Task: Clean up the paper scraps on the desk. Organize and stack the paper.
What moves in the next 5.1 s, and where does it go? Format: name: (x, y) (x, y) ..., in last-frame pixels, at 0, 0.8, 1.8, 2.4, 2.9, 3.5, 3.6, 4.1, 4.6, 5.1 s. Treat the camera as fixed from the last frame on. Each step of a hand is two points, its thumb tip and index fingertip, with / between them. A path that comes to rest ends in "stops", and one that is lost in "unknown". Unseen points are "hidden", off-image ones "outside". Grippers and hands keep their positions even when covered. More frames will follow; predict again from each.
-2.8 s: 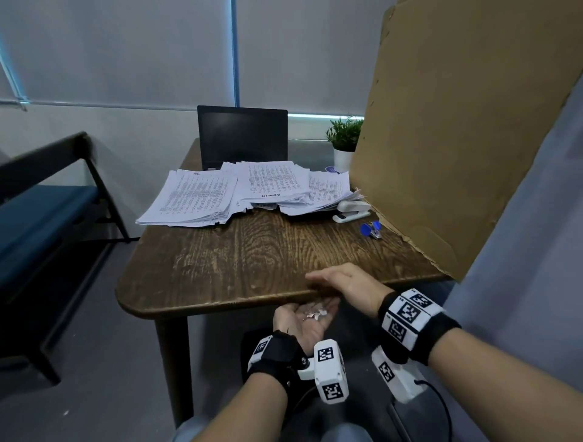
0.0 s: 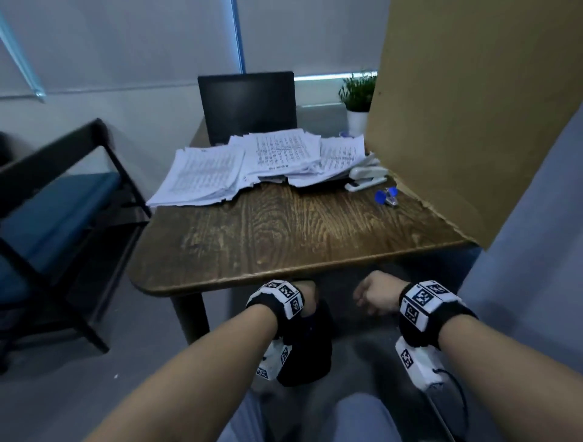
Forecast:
stack of printed sheets marked HR: (200, 175) (200, 175) (206, 169) (206, 166) (201, 168) (204, 167) (204, 167) (202, 168) (210, 173) (214, 181)
left hand: (308, 310)/(304, 312) (269, 200)/(261, 202) (178, 171)/(167, 181) (178, 182)/(168, 184) (180, 183)/(170, 186) (167, 179)/(155, 181) (158, 175)/(147, 181) (167, 166)/(164, 171) (181, 150)/(163, 153) (191, 160)/(178, 165)
right hand: (365, 298)/(356, 306) (342, 198)/(333, 205) (258, 178)/(251, 169) (253, 174)/(254, 173) (231, 173)/(237, 174) (240, 177)/(245, 179) (239, 176)/(247, 176) (248, 165)/(249, 160) (237, 143)/(237, 142) (248, 153)/(248, 154)

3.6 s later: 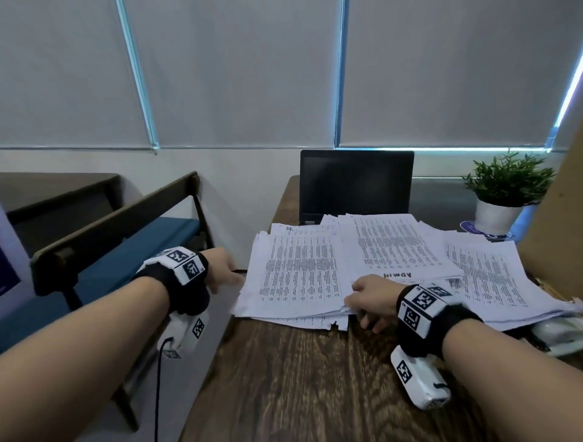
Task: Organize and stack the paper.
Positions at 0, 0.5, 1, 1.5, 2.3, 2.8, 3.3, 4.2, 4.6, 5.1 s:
stack of printed sheets marked HR: (297, 273) (297, 278) (300, 274) (301, 281) (281, 248) (350, 189) (387, 295) (385, 302) (398, 302) (386, 293)
left hand: (242, 279)/(228, 285) (256, 271)/(250, 275) (272, 243)/(251, 242) (279, 252)/(263, 253) (259, 221)/(251, 214) (313, 150)/(282, 136) (344, 222)/(283, 187) (327, 209)/(296, 194) (340, 230)/(315, 218) (350, 255)/(338, 260)
right hand: (346, 303)/(353, 298) (363, 292)/(361, 277) (343, 246)/(340, 241) (352, 256)/(350, 256) (354, 267)/(357, 254) (412, 165)/(415, 143) (452, 255)/(474, 217) (453, 249)/(461, 218) (460, 248)/(472, 232) (466, 282)/(475, 239)

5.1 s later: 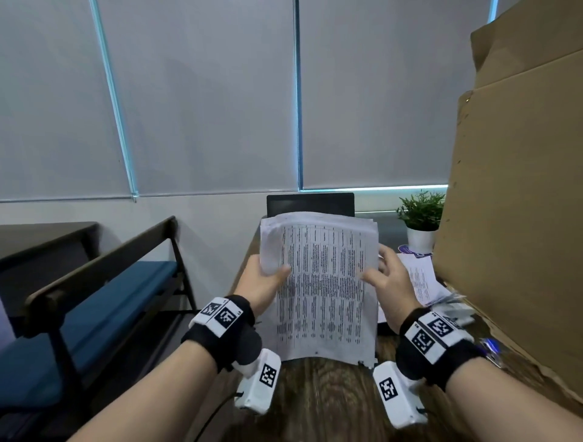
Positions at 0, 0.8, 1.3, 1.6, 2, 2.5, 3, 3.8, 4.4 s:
stack of printed sheets marked HR: (320, 288) (319, 290) (320, 292) (319, 292) (310, 286) (303, 289) (305, 295) (305, 291) (270, 345)
left hand: (292, 262)/(287, 268) (290, 262)/(262, 236) (283, 244)/(276, 224) (282, 264)/(265, 247) (275, 299)/(280, 285) (260, 255)/(231, 231) (271, 224)/(255, 227) (264, 305)/(265, 299) (249, 308)/(230, 301)
right hand: (362, 274)/(365, 248) (356, 278)/(370, 243) (362, 226)/(358, 214) (359, 266)/(367, 242) (350, 302)/(344, 284) (332, 301)/(331, 289) (338, 305)/(330, 294) (335, 319)/(336, 309) (321, 305)/(330, 308)

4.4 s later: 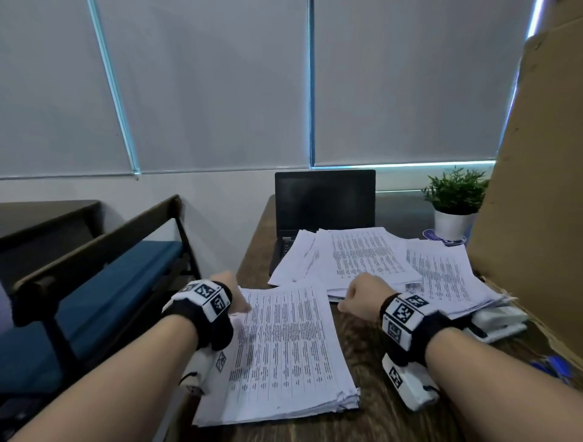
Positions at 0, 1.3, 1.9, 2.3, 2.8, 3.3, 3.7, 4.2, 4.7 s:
stack of printed sheets marked HR: (278, 348) (291, 380) stops
stack of printed sheets marked ADMIN: (355, 259) (358, 258) (358, 247) (357, 238) (365, 218) (352, 258) (349, 278) (345, 295) (348, 240)
left hand: (253, 307)/(231, 298) (316, 253)/(293, 256) (337, 247)/(320, 238) (327, 240)/(318, 231) (331, 209)/(325, 191) (306, 238)/(300, 241) (320, 257)/(301, 236) (305, 284)/(308, 277) (310, 247)/(304, 236)
right hand: (339, 305)/(350, 309) (357, 288)/(355, 286) (347, 293)/(340, 291) (363, 274)/(357, 268) (397, 213)/(405, 219) (400, 244)/(407, 242) (399, 252)/(396, 258) (390, 263)/(383, 266) (386, 208)/(396, 200)

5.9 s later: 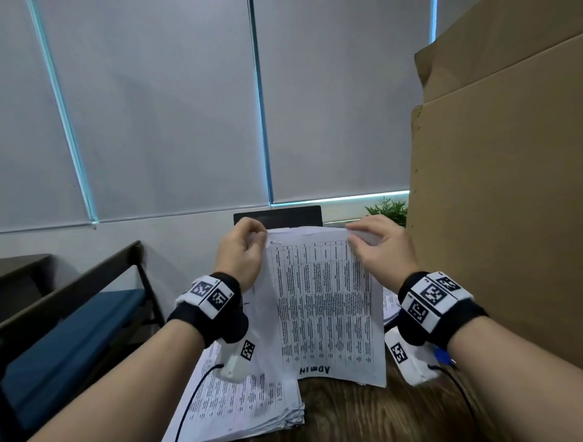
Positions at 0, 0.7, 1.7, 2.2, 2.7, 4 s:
stack of printed sheets marked ADMIN: (323, 305) (334, 310) stops
left hand: (262, 235)/(265, 235) (300, 247)/(259, 234) (287, 265)/(274, 232) (291, 253)/(293, 240) (310, 266)/(308, 238) (281, 260)/(269, 249)
right hand: (351, 236)/(347, 221) (368, 262)/(380, 238) (373, 279)/(371, 261) (374, 279)/(373, 261) (373, 281)/(370, 260) (369, 284)/(366, 264)

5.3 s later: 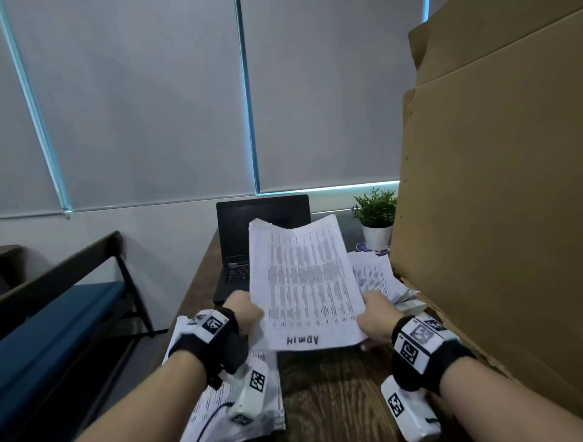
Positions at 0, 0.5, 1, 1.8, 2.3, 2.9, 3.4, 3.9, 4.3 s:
stack of printed sheets marked ADMIN: (302, 283) (255, 277) (269, 276) (269, 276) (269, 276) (269, 276) hidden hidden hidden
unlabelled stack of printed sheets: (373, 275) (373, 275) (373, 275) (359, 274) (359, 275) (337, 258) (306, 264) (295, 234) (315, 257)
left hand: (257, 314)/(258, 313) (221, 288)/(213, 293) (272, 281)/(270, 286) (334, 287)/(328, 293) (336, 292)/(327, 294) (305, 260)/(307, 252) (264, 258)/(277, 229) (254, 243)/(239, 240) (267, 244)/(258, 232)
right hand: (358, 320)/(346, 314) (297, 285)/(302, 288) (363, 277)/(364, 283) (385, 311)/(383, 308) (382, 310)/(383, 309) (379, 287)/(389, 284) (320, 283)/(308, 287) (340, 247)/(339, 229) (349, 256)/(366, 261)

